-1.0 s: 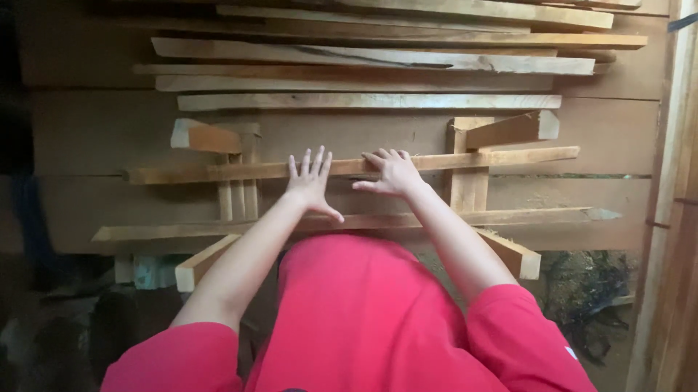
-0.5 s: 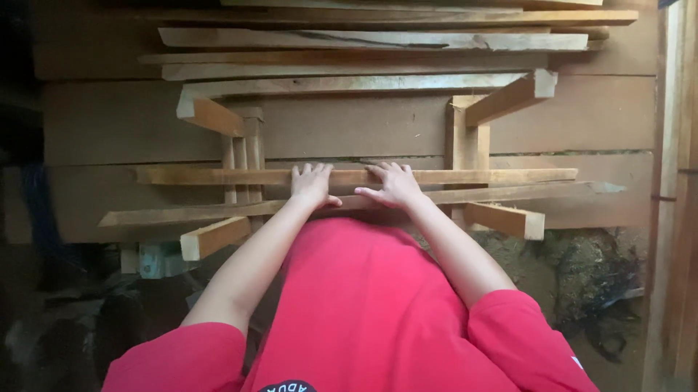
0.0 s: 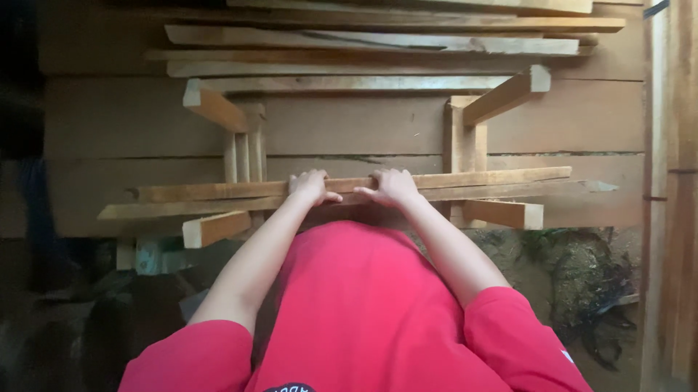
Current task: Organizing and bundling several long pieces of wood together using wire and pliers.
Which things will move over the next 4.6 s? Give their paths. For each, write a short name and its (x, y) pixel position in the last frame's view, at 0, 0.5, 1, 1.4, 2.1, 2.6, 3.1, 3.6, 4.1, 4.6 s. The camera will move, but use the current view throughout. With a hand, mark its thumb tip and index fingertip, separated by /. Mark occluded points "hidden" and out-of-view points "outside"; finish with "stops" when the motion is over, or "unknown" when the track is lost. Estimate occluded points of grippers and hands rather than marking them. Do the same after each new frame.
orange-brown wooden strip: (354, 185) (351, 187) (356, 188) (355, 185) (361, 188) (364, 184) (362, 165) stops
left hand: (338, 200)/(328, 182) (336, 201)/(321, 173) (337, 202)/(324, 178) (334, 206)/(320, 185) (338, 205)/(328, 186) (342, 203)/(330, 185) (348, 174)/(330, 169) outside outside outside
right hand: (360, 192)/(371, 180) (359, 189)/(374, 177) (362, 190)/(372, 178) (357, 196)/(370, 188) (365, 201)/(373, 182) (367, 214)/(379, 187) (359, 137)/(370, 130) outside outside outside

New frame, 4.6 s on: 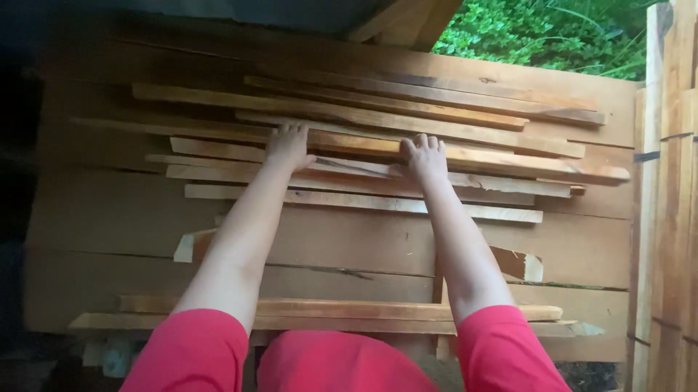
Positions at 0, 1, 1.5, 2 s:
long tan wooden strip: (354, 144) (363, 253) (356, 268) (347, 300)
left hand: (310, 158)/(305, 130) (325, 320)/(323, 292) (319, 306)/(319, 288) (343, 381)/(334, 315)
right hand: (410, 154)/(405, 142) (445, 337)/(451, 311) (398, 310)/(398, 289) (357, 322)/(362, 303)

